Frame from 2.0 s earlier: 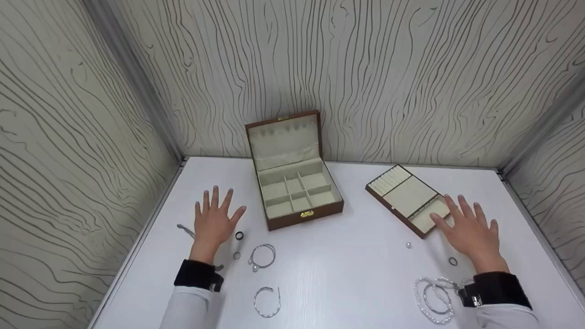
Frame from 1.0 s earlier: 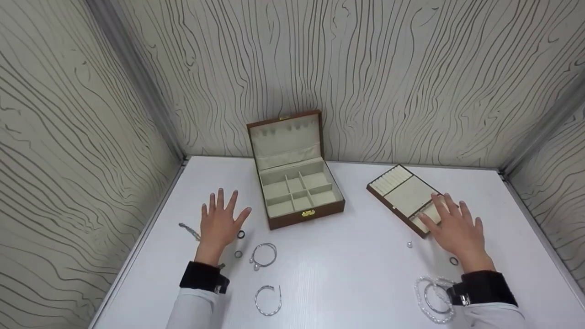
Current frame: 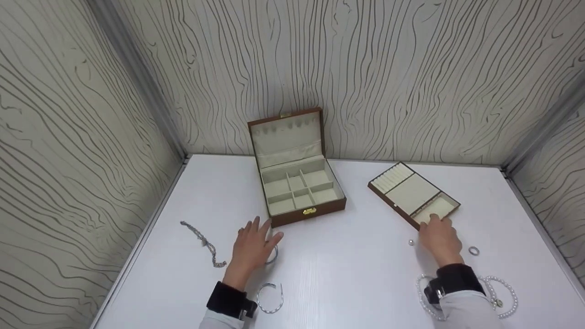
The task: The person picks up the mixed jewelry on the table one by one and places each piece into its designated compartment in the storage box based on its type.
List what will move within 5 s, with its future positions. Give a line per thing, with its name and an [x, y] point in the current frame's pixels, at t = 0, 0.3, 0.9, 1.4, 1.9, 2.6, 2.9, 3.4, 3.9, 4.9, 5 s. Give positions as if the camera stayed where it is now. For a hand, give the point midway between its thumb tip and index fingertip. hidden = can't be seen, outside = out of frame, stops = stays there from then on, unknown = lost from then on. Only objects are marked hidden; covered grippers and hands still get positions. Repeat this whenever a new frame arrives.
brown jewelry tray with cream lining: [414, 196] [414, 196] [414, 197] [410, 202] [402, 214] [380, 243] [371, 247] [343, 248] stops
left hand: [283, 234] [295, 239] [302, 244] [304, 245] [316, 249] [337, 252] [339, 255] [313, 255] [307, 255] stops
right hand: [434, 227] [440, 229] [440, 236] [450, 231] [449, 233] [431, 258] [421, 261] [393, 265] [386, 269] stops

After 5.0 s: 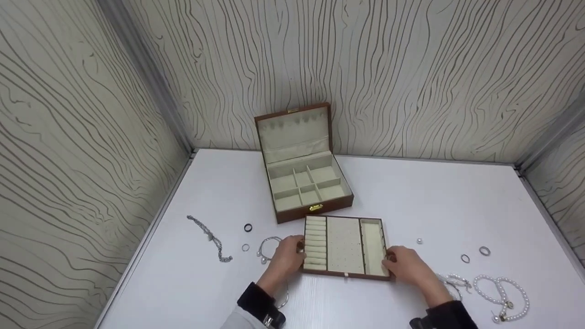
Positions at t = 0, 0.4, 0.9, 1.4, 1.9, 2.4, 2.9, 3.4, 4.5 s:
pearl earring: [420, 241] hidden hidden hidden [405, 235] [376, 225] [355, 221] [353, 220] [349, 222]
right hand: [393, 264] [419, 247] [422, 246] [420, 247] [412, 242] [382, 231] [364, 228] [360, 227] [356, 230]

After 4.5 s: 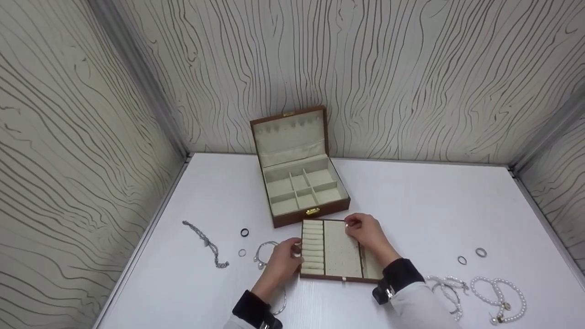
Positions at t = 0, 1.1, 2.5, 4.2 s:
right hand: [353, 233] [428, 242] unknown

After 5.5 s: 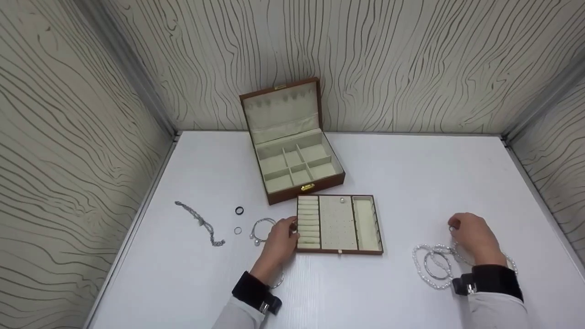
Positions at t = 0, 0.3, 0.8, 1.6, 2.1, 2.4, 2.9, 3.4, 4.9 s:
thin silver ring: [452, 229] [452, 229] [449, 229] [377, 216] [319, 234] [310, 235] stops
right hand: [456, 235] [457, 236] [455, 239] [385, 225] [327, 240] [318, 242] [316, 243] [314, 245] [399, 217]

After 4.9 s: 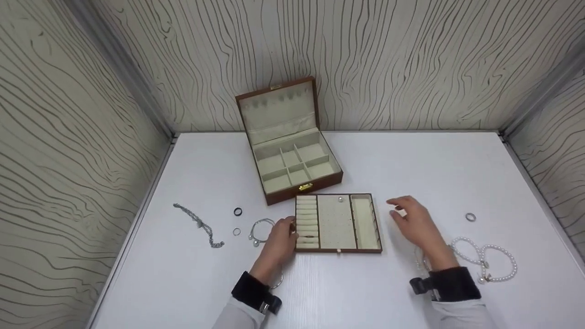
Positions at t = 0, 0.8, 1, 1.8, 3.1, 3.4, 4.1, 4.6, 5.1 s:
thick silver ring: [471, 217] hidden hidden hidden [370, 219] [335, 233] [312, 240] stops
right hand: [397, 215] [472, 217] [468, 218] [462, 226] [377, 226] [343, 240] [320, 250] stops

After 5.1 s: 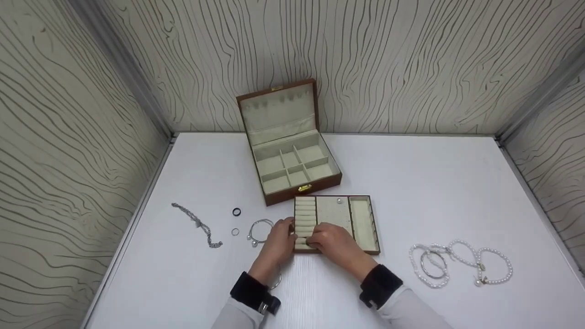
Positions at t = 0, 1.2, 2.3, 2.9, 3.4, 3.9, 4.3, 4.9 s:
left hand: [303, 234] [302, 234] [304, 239] [301, 234] [247, 220] [233, 220] [243, 218] [250, 224]
right hand: [314, 252] [316, 251] [314, 251] [333, 241] [383, 217] [381, 220] stops

